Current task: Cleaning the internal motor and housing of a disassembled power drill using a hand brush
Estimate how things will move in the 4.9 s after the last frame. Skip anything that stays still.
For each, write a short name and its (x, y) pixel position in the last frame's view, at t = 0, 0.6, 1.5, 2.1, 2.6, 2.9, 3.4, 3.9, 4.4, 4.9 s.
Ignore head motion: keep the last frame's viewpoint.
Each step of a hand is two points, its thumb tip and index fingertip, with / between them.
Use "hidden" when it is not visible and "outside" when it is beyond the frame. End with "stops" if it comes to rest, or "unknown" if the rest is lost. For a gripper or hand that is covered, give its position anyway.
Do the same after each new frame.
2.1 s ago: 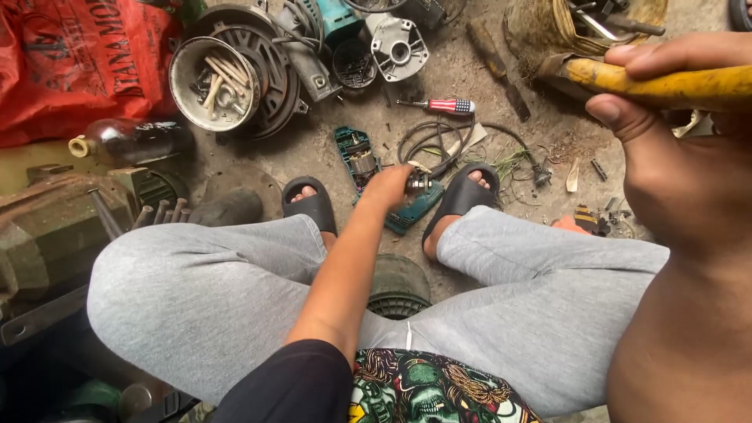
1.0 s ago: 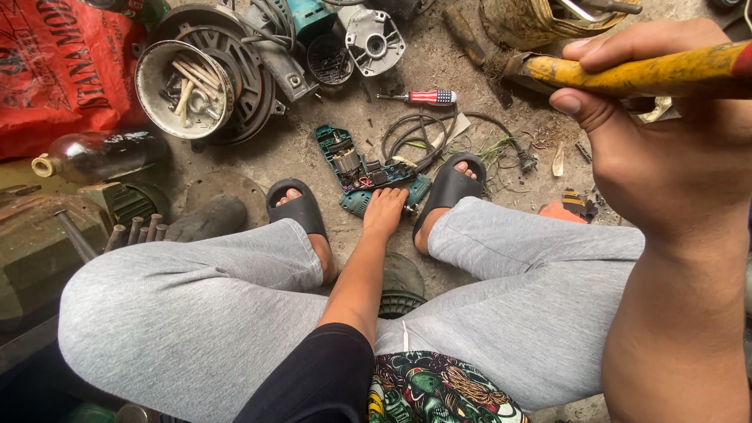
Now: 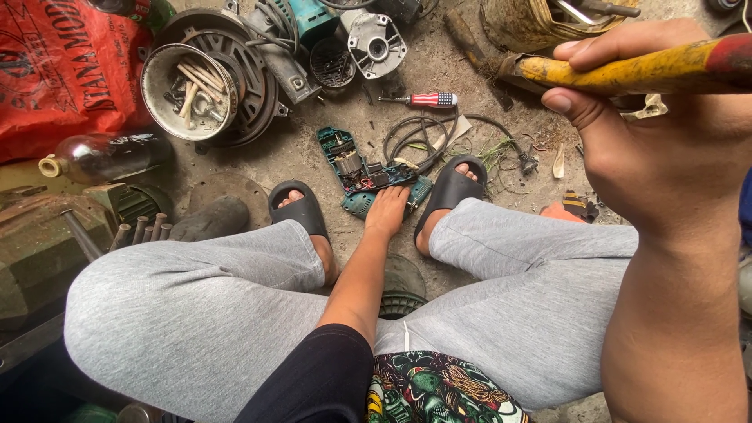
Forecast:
yellow-handled brush: (617, 74) (620, 69) (605, 72) (606, 34) (501, 27) (495, 98) (510, 221) (514, 276) (471, 287) (511, 277)
open teal drill body with motor: (354, 168) (354, 168) (353, 165) (353, 153) (315, 182) (297, 228) (299, 286) (276, 310) (286, 292) (279, 301)
left hand: (394, 212)/(405, 189) (346, 170)/(331, 170) (364, 164)/(335, 162) (372, 156)/(359, 133) (322, 110)/(345, 107) (295, 126)/(345, 132) (303, 168)/(398, 170) (269, 180)/(386, 156) (273, 172)/(374, 139) (274, 172)/(385, 165)
right hand: (550, 77)/(592, 53) (556, 78)/(600, 47) (546, 83)/(584, 51) (525, 58)/(549, 20) (454, 60)/(452, 22) (442, 128)/(441, 100) (443, 242)/(447, 222) (420, 250)/(446, 258) (403, 260)/(413, 270) (428, 252)/(444, 261)

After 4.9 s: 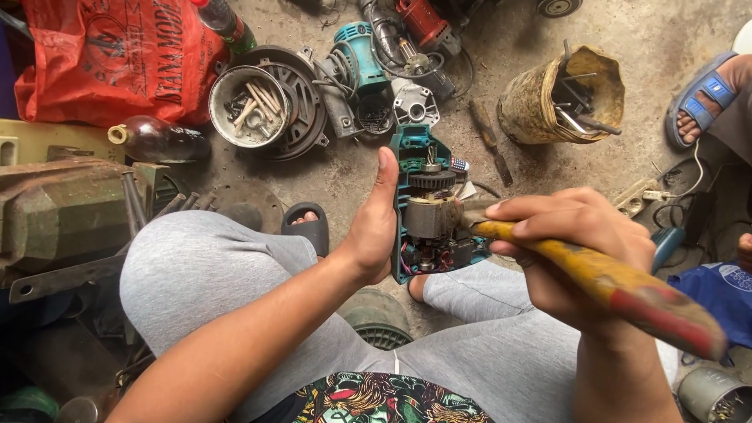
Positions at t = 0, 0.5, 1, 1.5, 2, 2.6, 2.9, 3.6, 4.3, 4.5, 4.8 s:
yellow-handled brush: (564, 256) (567, 211) (554, 206) (557, 210) (542, 222) (515, 265) (495, 255) (542, 270) (575, 222) (584, 217) (565, 221)
open teal drill body with motor: (428, 216) (427, 218) (428, 221) (431, 222) (431, 222) (428, 224) (429, 222) (429, 222) (432, 225) stops
left hand: (378, 154)/(453, 176) (383, 160)/(458, 168) (389, 166)/(448, 165) (394, 166)/(446, 157) (395, 167)/(449, 167) (395, 163)/(441, 163) (393, 162)/(441, 168) (393, 161)/(440, 165) (384, 155)/(453, 171) (385, 158)/(455, 176) (391, 162)/(457, 181)
right hand: (490, 239)/(516, 237) (500, 225)/(547, 189) (491, 236)/(526, 192) (490, 229)/(530, 194) (483, 251)/(502, 214) (472, 263)/(476, 240) (475, 248)/(484, 225) (478, 251)/(502, 255) (506, 241)/(548, 205) (506, 234)/(549, 201) (499, 234)/(531, 201)

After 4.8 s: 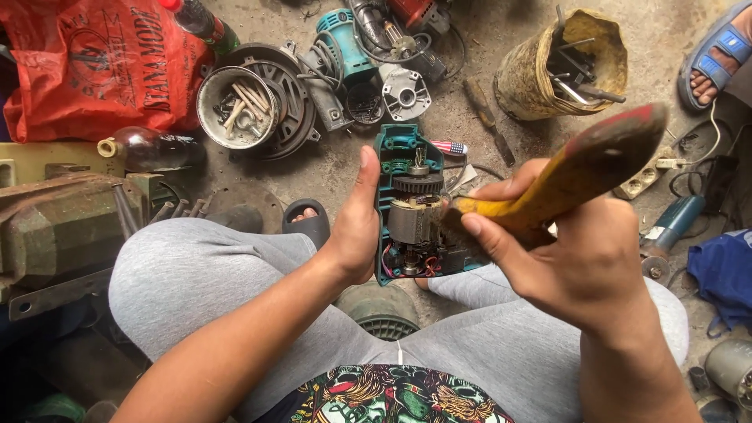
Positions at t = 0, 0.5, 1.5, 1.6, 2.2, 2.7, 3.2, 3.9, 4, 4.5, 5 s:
yellow-handled brush: (543, 197) (525, 193) (566, 190) (573, 198) (523, 219) (524, 236) (571, 232) (535, 239) (537, 220) (488, 216) (475, 205)
left hand: (361, 153)/(436, 165) (368, 153)/(410, 138) (365, 152)/(435, 171) (365, 152)/(434, 169) (363, 147)/(435, 168) (360, 146)/(430, 162) (352, 148)/(432, 166) (353, 147)/(429, 161) (359, 150)/(436, 155) (382, 162)/(424, 152) (386, 168)/(423, 171)
right hand: (477, 217)/(505, 180) (468, 219)/(484, 184) (496, 203)/(531, 168) (498, 216)/(540, 187) (490, 219)/(496, 208) (499, 248)/(491, 220) (481, 231)/(529, 219) (469, 240)/(496, 239) (481, 214)/(506, 215) (440, 232)/(464, 203) (432, 233)/(452, 198)

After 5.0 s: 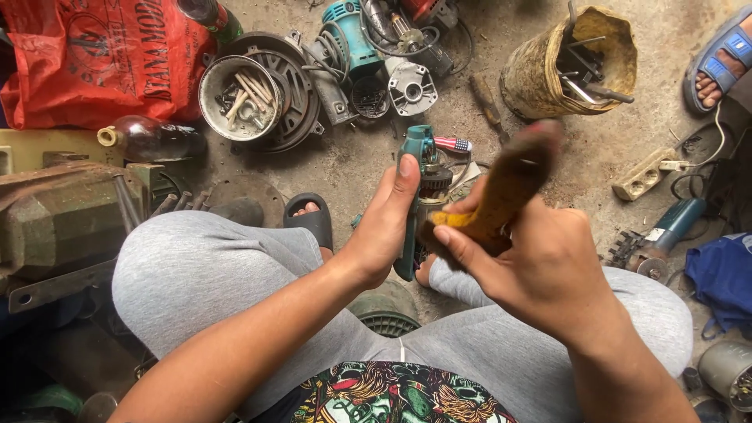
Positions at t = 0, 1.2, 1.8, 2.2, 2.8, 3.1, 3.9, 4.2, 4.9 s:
yellow-handled brush: (491, 209) (486, 229) (492, 224) (479, 234) (561, 227) (527, 206) (521, 269) (538, 279) (595, 254)
open teal drill body with motor: (422, 207) (421, 208) (410, 201) (415, 203) (414, 208) (419, 211) (416, 213) (419, 213) (426, 223)
left hand: (400, 167)/(434, 171) (392, 161)/(424, 158) (370, 153)/(406, 146) (381, 157)/(415, 163) (379, 160)/(412, 139) (380, 160)/(437, 158) (364, 156)/(415, 142) (364, 151)/(434, 165) (366, 153)/(439, 161)
right hand: (446, 235)/(467, 200) (465, 232)/(467, 212) (452, 245)/(475, 211) (441, 257)/(461, 226) (473, 235)/(524, 207) (485, 220)/(514, 207) (459, 260)/(483, 255) (464, 256)/(498, 265) (495, 228)/(561, 222)

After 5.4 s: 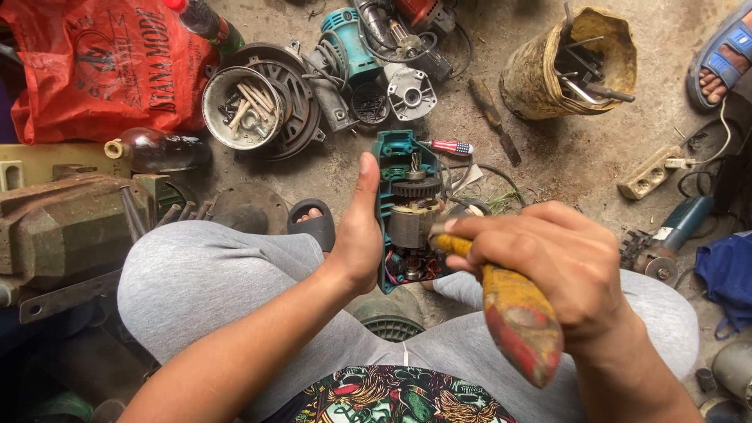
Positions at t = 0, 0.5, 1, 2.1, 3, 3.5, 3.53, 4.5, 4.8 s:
yellow-handled brush: (493, 280) (489, 271) (531, 248) (524, 219) (618, 201) (603, 193) (601, 192) (524, 216) (527, 220)
left hand: (361, 159)/(429, 171) (364, 160)/(415, 152) (361, 159)/(430, 175) (351, 155)/(429, 168) (352, 153)/(435, 175) (344, 164)/(431, 173) (344, 165)/(433, 175) (361, 189)/(417, 166) (356, 185)/(411, 156)
right hand: (449, 267)/(470, 258) (446, 249)/(466, 248) (483, 223)/(505, 228) (495, 223)/(519, 205) (534, 191)/(601, 182) (524, 191)/(581, 173) (522, 190)/(578, 172) (476, 240)/(507, 215) (481, 242)/(512, 218)

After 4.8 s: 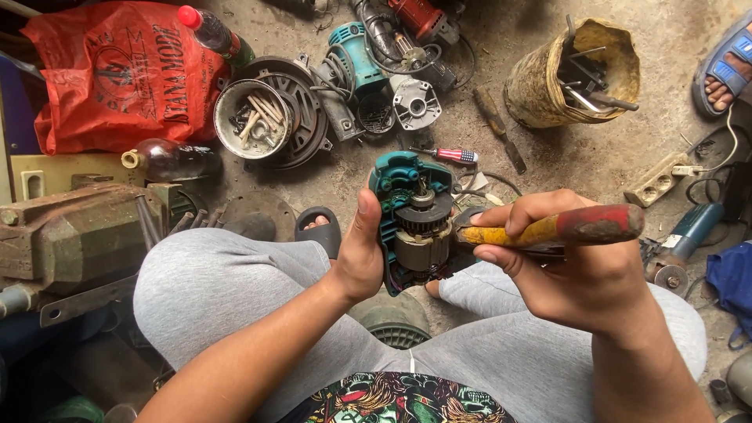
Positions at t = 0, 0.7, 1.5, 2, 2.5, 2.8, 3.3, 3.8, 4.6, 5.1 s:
yellow-handled brush: (531, 233) (533, 234) (525, 230) (525, 232) (528, 235) (528, 237) (527, 238) (521, 238) (524, 233) (569, 234)
left hand: (363, 198)/(416, 169) (359, 201)/(412, 175) (392, 203)/(416, 176) (391, 207)/(418, 179) (406, 221)/(424, 185) (405, 223)/(429, 187) (394, 224)/(417, 178) (415, 227)/(419, 182) (401, 204)/(428, 197) (388, 190)/(434, 200)
right hand: (486, 253)/(516, 230) (486, 253)/(515, 228) (482, 248)/(509, 227) (481, 250)/(512, 230) (483, 256)/(510, 233) (484, 256)/(511, 235) (483, 258)/(509, 237) (481, 254)/(506, 238) (483, 252)/(511, 228) (495, 243)/(540, 218)

